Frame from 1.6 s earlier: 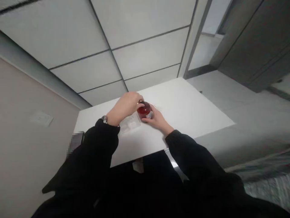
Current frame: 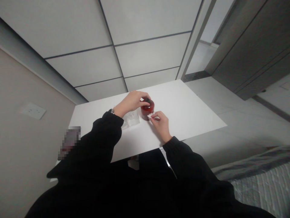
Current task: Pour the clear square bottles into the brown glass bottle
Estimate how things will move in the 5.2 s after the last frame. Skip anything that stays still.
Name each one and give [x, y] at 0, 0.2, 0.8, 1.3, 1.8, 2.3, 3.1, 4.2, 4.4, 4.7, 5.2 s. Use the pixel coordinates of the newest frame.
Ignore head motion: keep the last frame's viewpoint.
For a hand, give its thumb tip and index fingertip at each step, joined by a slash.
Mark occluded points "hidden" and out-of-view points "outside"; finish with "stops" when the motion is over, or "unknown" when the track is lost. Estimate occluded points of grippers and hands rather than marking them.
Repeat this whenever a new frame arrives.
small white tissue wad: [150, 116] [149, 119] [150, 112] [126, 137] [170, 123] [114, 141] [167, 120] [119, 114] [120, 115] [129, 113] [160, 125]
clear square bottle: [126, 122] [126, 122] [126, 122] [126, 122] [126, 122] [126, 122] [125, 120] [110, 134] [109, 135] [109, 135] [112, 129]
clear square bottle: [134, 119] [134, 119] [134, 119] [134, 119] [134, 119] [134, 119] [134, 117] [119, 132] [118, 132] [118, 132] [120, 127]
left hand: [148, 104]/[150, 102] [149, 104]/[150, 101] [148, 104]/[150, 102] [123, 106]/[124, 98] [100, 121]/[102, 118] [103, 123]/[105, 119] [132, 125]/[130, 112] [117, 140]/[117, 127] [115, 141]/[115, 127] [115, 141]/[115, 127] [118, 134]/[118, 122]
right hand: [150, 117]/[151, 119] [151, 119]/[152, 121] [153, 117]/[149, 117] [130, 146]/[125, 140] [169, 132]/[170, 124] [113, 162]/[114, 144] [162, 130]/[167, 122] [126, 120]/[122, 117] [125, 119]/[122, 115] [130, 119]/[130, 118] [163, 136]/[163, 126]

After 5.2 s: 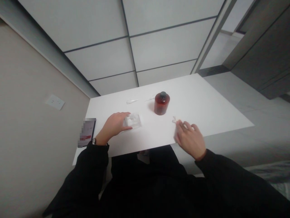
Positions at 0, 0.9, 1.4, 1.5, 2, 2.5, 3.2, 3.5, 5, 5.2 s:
small white tissue wad: [174, 120] [170, 100] stops
clear square bottle: [126, 122] [136, 110] [132, 112] stops
clear square bottle: [134, 121] [145, 109] stops
clear plastic dropper: [132, 101] [131, 102] [130, 102] [128, 99] [122, 99] [124, 100] [131, 107] stops
clear plastic dropper: [151, 99] [151, 99] [151, 99] [151, 99] [151, 99] [151, 99] [151, 99] [151, 99] [142, 101] [143, 104]
left hand: [131, 127]/[131, 115] [141, 115]/[140, 100] [129, 104]/[130, 100] [127, 101]/[127, 98] [122, 99]/[120, 96] [124, 100]/[125, 98] [124, 102]/[133, 102] [127, 95]/[133, 95] [143, 106]/[143, 98] [139, 107]/[142, 97]
right hand: [178, 132]/[177, 121] [171, 104]/[168, 100] [174, 99]/[171, 98] [174, 99]/[170, 98] [174, 99]/[171, 100] [174, 99]/[170, 100] [172, 100]/[170, 100] [173, 99]/[170, 100] stops

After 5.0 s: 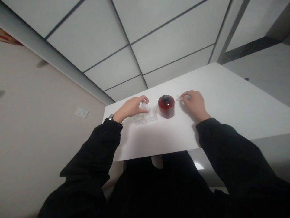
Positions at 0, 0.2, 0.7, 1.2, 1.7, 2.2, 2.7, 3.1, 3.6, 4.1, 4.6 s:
clear plastic dropper: [137, 113] [137, 113] [137, 113] [137, 113] [137, 113] [137, 113] [137, 113] [137, 113] [136, 112] [128, 106] [129, 106]
left hand: [147, 112]/[148, 103] [144, 113]/[146, 101] [137, 116]/[135, 108] [141, 114]/[139, 112] [142, 114]/[137, 106] [139, 115]/[134, 105] [145, 120]/[136, 105] [144, 123]/[134, 105] [140, 114]/[136, 105] [131, 107]/[130, 102] [130, 107]/[129, 101]
right hand: [184, 98]/[181, 98] [184, 98]/[181, 97] [187, 94]/[185, 93] [148, 113]/[144, 106] [149, 113]/[144, 104] [158, 114]/[156, 104] [164, 113]/[170, 95] [163, 116]/[169, 98] [164, 117]/[169, 97] [164, 114]/[168, 98] [163, 113]/[167, 98]

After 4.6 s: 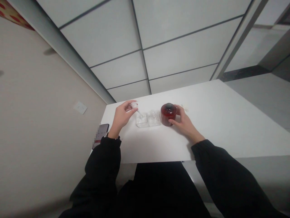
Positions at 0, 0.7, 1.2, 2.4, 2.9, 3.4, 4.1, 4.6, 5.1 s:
brown glass bottle: [168, 115] [168, 115] [168, 115] [168, 115] [168, 115] [168, 114] [172, 120] [169, 119] [171, 115]
black bottle cap: [169, 107] [169, 107] [169, 107] [169, 107] [169, 107] [169, 107] [167, 110] [165, 111] [152, 119]
clear plastic dropper: [135, 107] [137, 108] [142, 112] stops
clear plastic dropper: [153, 113] [153, 113] [153, 113] [160, 99] [159, 107] stops
left hand: [137, 108]/[135, 102] [138, 108]/[136, 105] [138, 112]/[138, 105] [138, 113]/[139, 107] [137, 112]/[139, 107] [142, 110]/[144, 105] [176, 114]/[182, 112] [171, 109]/[168, 111] [158, 122]/[155, 120]
right hand: [168, 120]/[173, 105] [169, 120]/[172, 106] [162, 109]/[162, 103] [158, 99]/[162, 98] [160, 108]/[160, 105] [167, 122]/[171, 104] [167, 127]/[166, 113] [166, 127]/[165, 112] [168, 122]/[170, 108]

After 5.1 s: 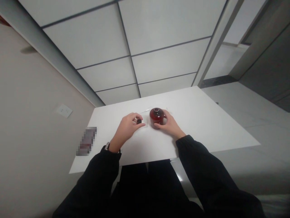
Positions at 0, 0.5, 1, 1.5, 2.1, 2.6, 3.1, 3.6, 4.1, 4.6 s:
brown glass bottle: [157, 117] [168, 110] [172, 107] [169, 109] [148, 134] [145, 133] stops
black bottle cap: [139, 122] [157, 125] [157, 122] [157, 119] stops
small white tissue wad: [169, 111] [169, 111] [169, 111] [169, 111] [169, 111] [169, 111] [167, 112] [155, 143] [142, 153] [128, 144]
clear square bottle: [129, 122] [129, 122] [129, 122] [129, 122] [130, 124] [122, 129] [123, 131] [121, 135] [119, 142] [116, 141]
left hand: [144, 125]/[142, 122] [157, 129]/[158, 127] [158, 119]/[160, 119] [128, 119]/[123, 109] [132, 130]/[127, 119] [126, 135]/[119, 123] [126, 137]/[122, 126] [124, 142]/[119, 130] [122, 147]/[116, 136] [120, 146]/[112, 135]
right hand: [154, 124]/[156, 111] [162, 113]/[171, 103] [167, 110]/[177, 102] [164, 113]/[172, 103] [147, 146]/[147, 125] [142, 144]/[145, 125] [166, 114]/[165, 112] [159, 146]/[154, 144] [145, 160]/[140, 156] [129, 157]/[127, 150]

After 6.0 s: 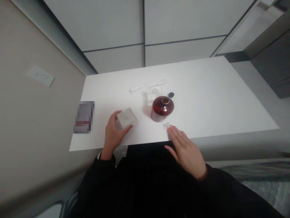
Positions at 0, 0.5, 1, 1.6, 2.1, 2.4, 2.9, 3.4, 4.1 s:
small white tissue wad: [167, 126] [175, 124] [154, 129] [141, 118] [145, 124] [140, 116] [136, 130] [144, 127] [148, 126]
clear square bottle: [126, 119] [135, 119] [136, 121] [135, 124] stops
left hand: [132, 124]/[121, 112] [140, 126]/[129, 112] [140, 128]/[131, 113] [141, 131]/[133, 116] stops
right hand: [166, 145]/[168, 128] [176, 139]/[174, 127] [162, 138]/[157, 131] [145, 128]/[139, 126] [151, 132]/[143, 128] [144, 126]/[137, 122] [140, 137]/[133, 135] [154, 134]/[145, 132] [148, 132]/[148, 130]

